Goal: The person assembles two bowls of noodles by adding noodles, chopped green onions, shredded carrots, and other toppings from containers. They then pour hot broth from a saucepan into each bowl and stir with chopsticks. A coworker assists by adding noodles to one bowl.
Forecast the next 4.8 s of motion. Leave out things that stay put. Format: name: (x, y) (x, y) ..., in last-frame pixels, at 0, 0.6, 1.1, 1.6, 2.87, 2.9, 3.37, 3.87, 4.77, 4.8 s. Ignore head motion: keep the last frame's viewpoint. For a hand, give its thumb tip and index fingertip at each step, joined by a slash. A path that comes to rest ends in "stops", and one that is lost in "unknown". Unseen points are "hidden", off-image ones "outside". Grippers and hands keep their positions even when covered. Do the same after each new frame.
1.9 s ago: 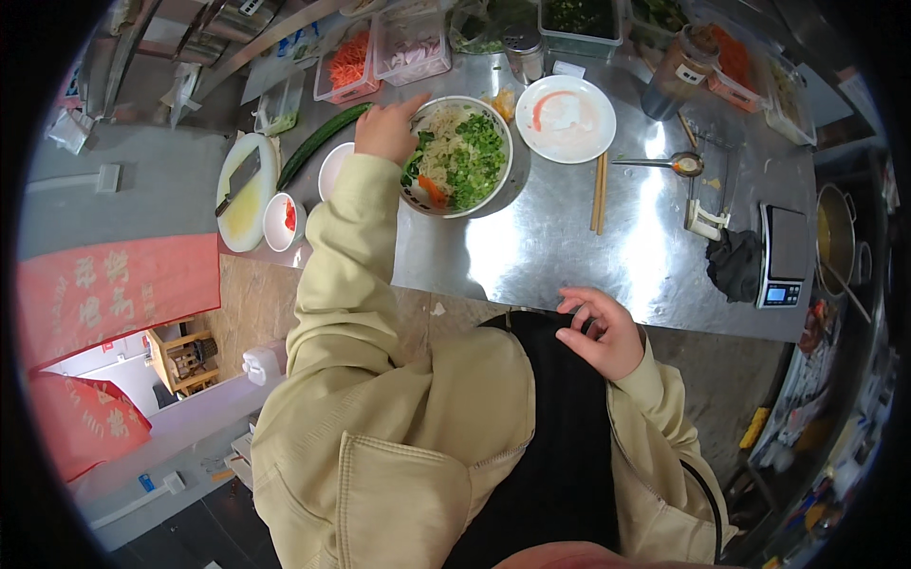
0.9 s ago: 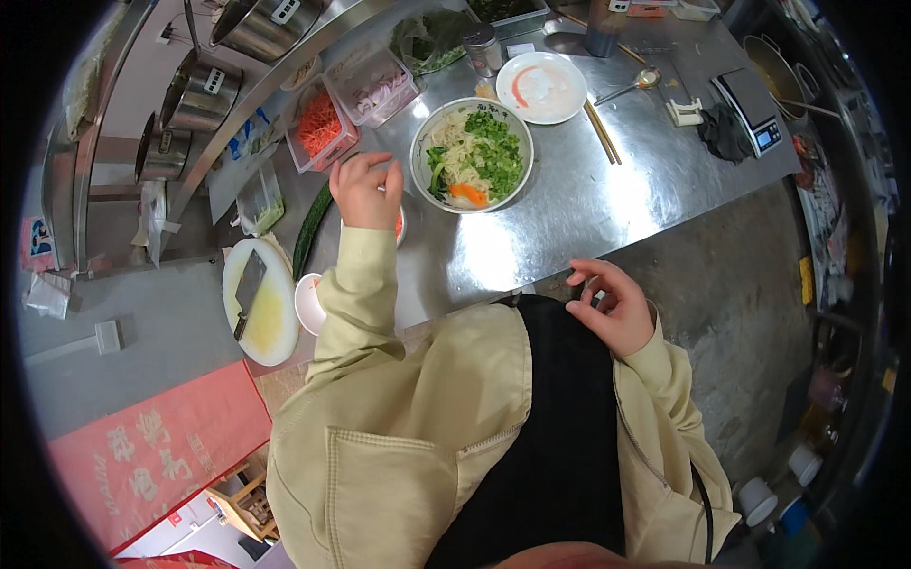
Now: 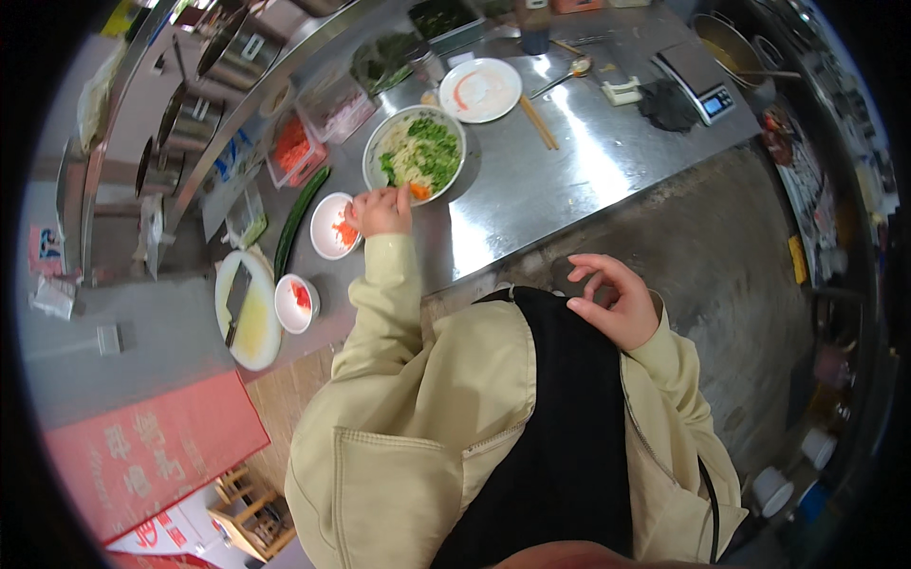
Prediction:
brown sauce squeeze bottle: (534, 21) (534, 21) (534, 21) (534, 21) (534, 21) (534, 21) (534, 21) outside (242, 208) (243, 208)
large white bowl of noodles: hidden hidden hidden (849, 347) (849, 347) (849, 347) (849, 347) (849, 347) (653, 122) (647, 125)
left hand: (409, 189)/(403, 194) (610, 260)/(600, 267) (737, 374)/(752, 374) (711, 331)/(721, 324) (546, 180)/(521, 160) (545, 172)/(521, 154) (586, 64)/(537, 52) (578, 10)/outside (253, 194)/(225, 216) (253, 196)/(226, 220)
right hand: (571, 307)/(571, 259) (640, 341)/(664, 318) (726, 462)/(742, 455) (751, 479)/(759, 484) (647, 256)/(648, 237) (648, 243)/(648, 227) (668, 216)/(665, 206) (727, 203)/(722, 191) (688, 200)/(674, 179) (680, 195)/(668, 176)

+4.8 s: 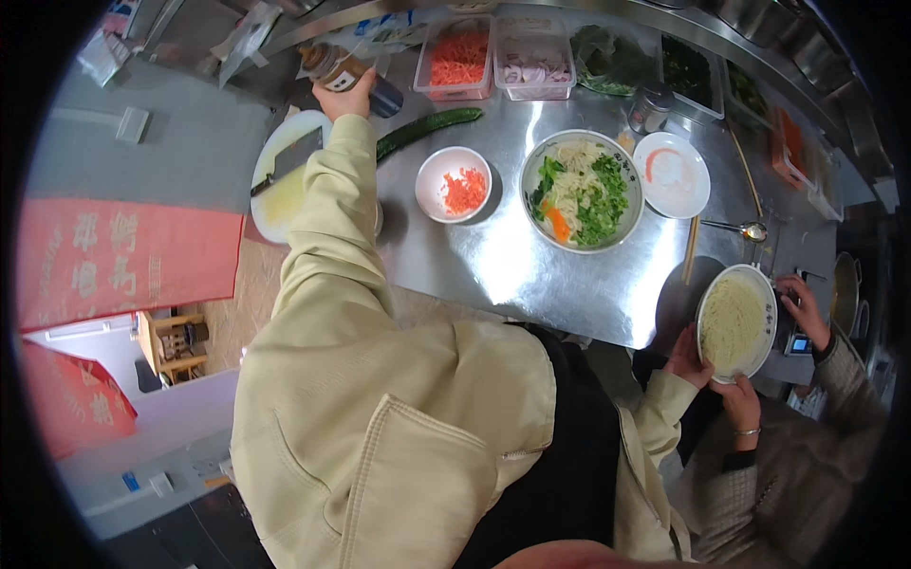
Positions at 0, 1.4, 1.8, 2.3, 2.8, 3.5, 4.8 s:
large white bowl of noodles: (736, 323) (741, 259) (740, 260) (756, 268) (761, 277) (753, 270) (731, 263)
handful of chopped green onions: hidden hidden hidden (725, 136) (720, 283) (738, 261) (746, 263)
left hand: (370, 71)/(322, 74) (687, 106)/(673, 71) (661, 70)/(657, 60) (752, 161)/(746, 153) (724, 287)/(730, 278) (716, 298)/(724, 298) (587, 50)/(582, 42)
right hand: (706, 358)/(709, 334) (696, 321)/(696, 300) (693, 319)/(693, 299) (699, 308)/(694, 283) (700, 305)/(696, 284) (698, 306)/(696, 283) (707, 324)/(705, 306)

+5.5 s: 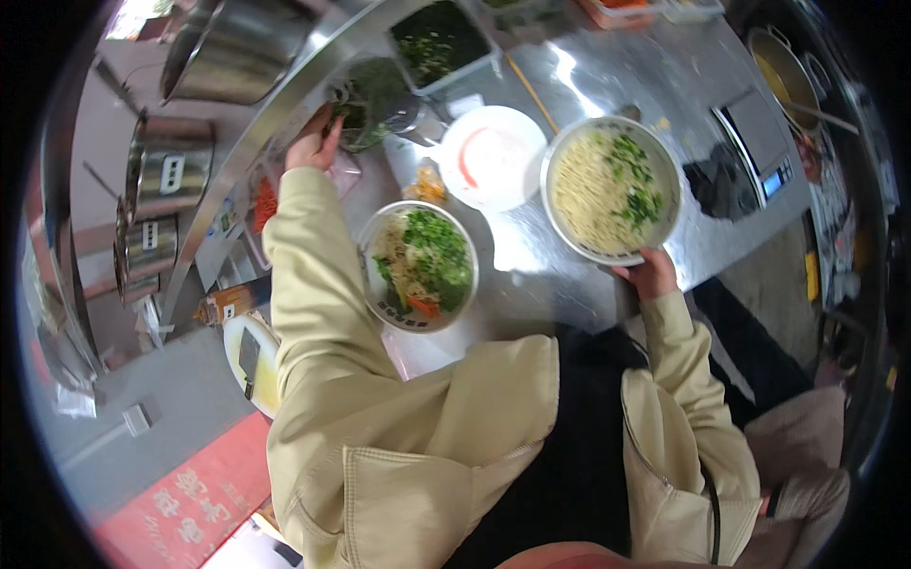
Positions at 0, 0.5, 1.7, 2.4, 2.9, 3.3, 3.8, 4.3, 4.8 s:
pinch of chopped cilantro: (343, 112) (620, 199) (630, 202) stops
left hand: (325, 110)/(325, 103) (630, 211)/(628, 199) (623, 193)/(624, 187) (593, 185)/(605, 162) (575, 252)/(586, 224) (556, 261)/(563, 233) unknown
right hand: (642, 246)/(633, 229) (629, 252)/(616, 232) (652, 248)/(631, 220) (679, 210)/(681, 189) (631, 187)/(637, 185) (638, 188)/(641, 184) (639, 189)/(645, 190) (641, 188)/(645, 189) (685, 191)/(672, 192)

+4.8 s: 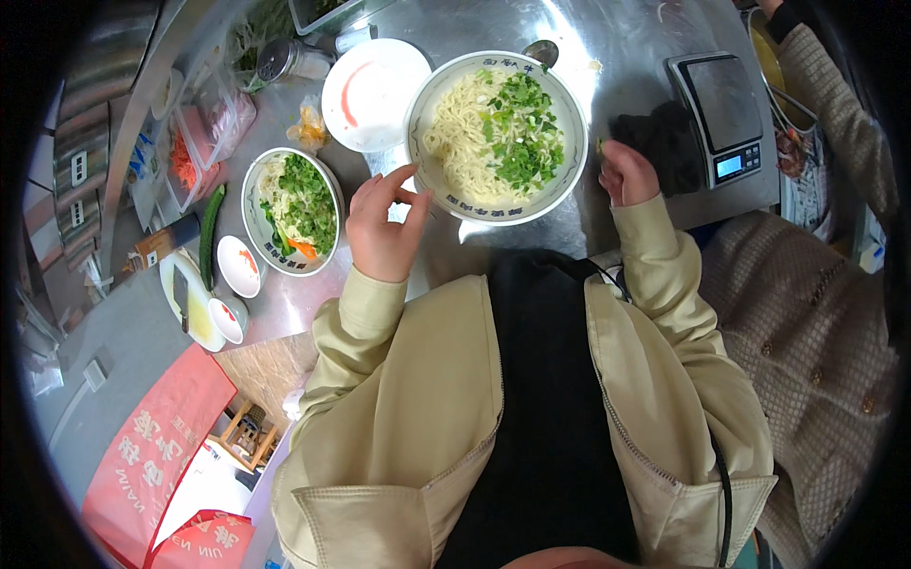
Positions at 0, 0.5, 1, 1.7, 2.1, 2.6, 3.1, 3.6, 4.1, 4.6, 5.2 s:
small piece of bok choy: hidden hidden hidden outside (459, 102) (461, 105) (461, 105) (461, 105) (461, 105) hidden hidden
large piece of bok choy: hidden hidden hidden hidden hidden hidden hidden hidden (465, 68) (460, 92) (460, 92)
left hand: (420, 198)/(414, 175) (419, 3)/outside outside outside (444, 122)/(432, 119) outside outside outside (444, 72)/(434, 72) outside outside
right hand: (609, 148)/(594, 145) (589, 205)/(594, 204) (587, 206)/(594, 202) (594, 204)/(599, 202) (589, 200)/(595, 195) (590, 202)/(596, 198) (589, 207)/(594, 202) (590, 202)/(595, 200) (589, 194)/(594, 192) (586, 192)/(591, 188) (581, 198)/(588, 198)

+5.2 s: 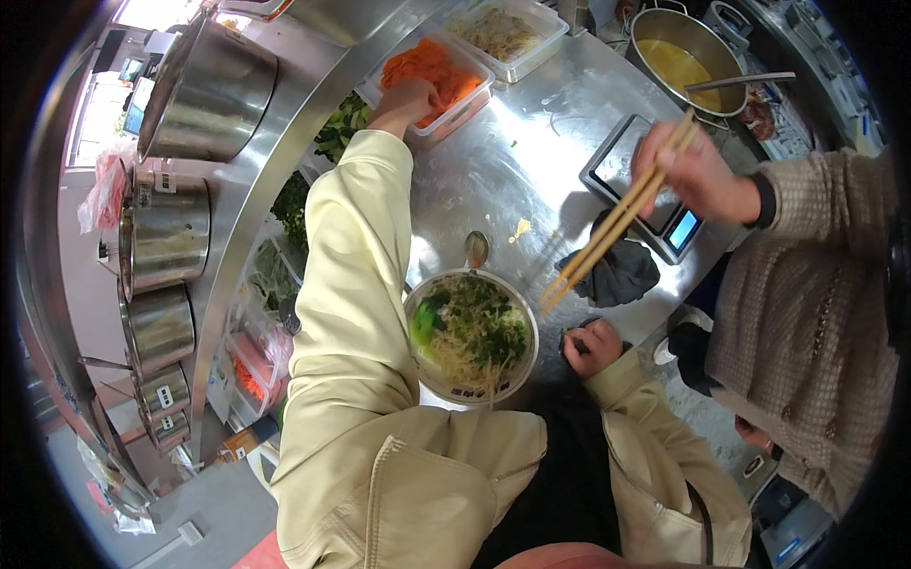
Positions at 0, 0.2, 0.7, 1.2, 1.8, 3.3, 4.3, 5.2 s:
orange carrot slices: hidden hidden (390, 78) (413, 327) (439, 362) (447, 358) stops
left hand: (432, 114)/(434, 104) (426, 97)/(423, 86) (390, 83)/(390, 77) (403, 321)/(402, 307) (422, 369)/(423, 354) (440, 58)/(443, 57) (496, 386)/(476, 387) (452, 415)/(440, 422)
right hand: (568, 339)/(572, 338) (569, 340)/(573, 338) (572, 335)/(575, 333) (573, 334)/(574, 332) (572, 331)/(574, 328) (569, 341)/(572, 336) (571, 328)/(571, 325) (572, 323)/(572, 319)

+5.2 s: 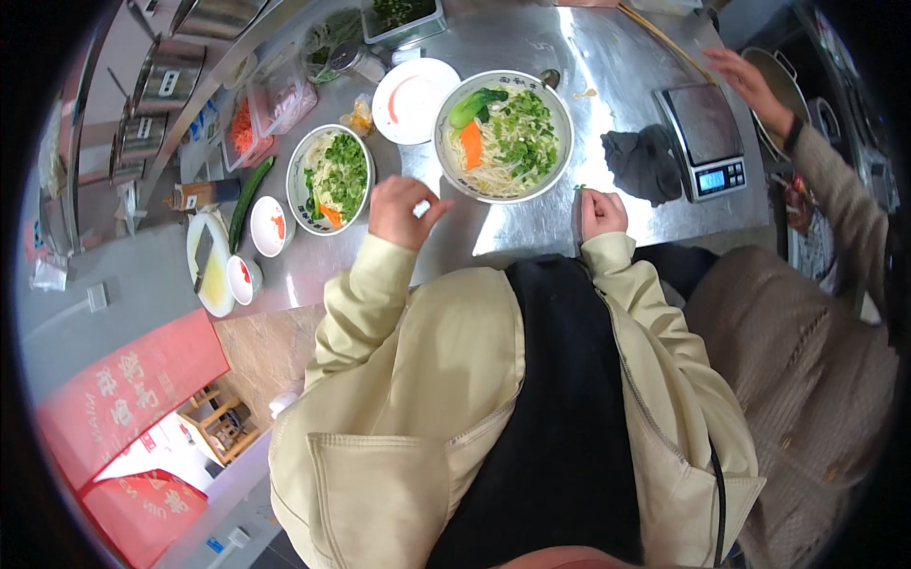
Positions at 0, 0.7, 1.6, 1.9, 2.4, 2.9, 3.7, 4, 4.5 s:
steel seasoning shaker: (356, 63) (356, 63) (348, 65) (460, 185) (639, 179) (656, 229) (541, 126) (552, 124) (550, 127)
left hand: (447, 203)/(431, 204) (278, 161)/(270, 157) (377, 84)/(339, 29) (459, 229)/(436, 119) (496, 127)/(491, 83) (530, 94)/(559, 79) (402, 210)/(384, 172) (363, 250)/(344, 220) (322, 276)/(310, 251)
right hand: (585, 197)/(586, 195) (592, 199)/(599, 190) (502, 234)/(534, 195) (465, 218)/(497, 145) (605, 216)/(667, 155) (615, 256)/(681, 207) (573, 157)/(533, 99) (584, 162)/(539, 99) (588, 156)/(541, 92)

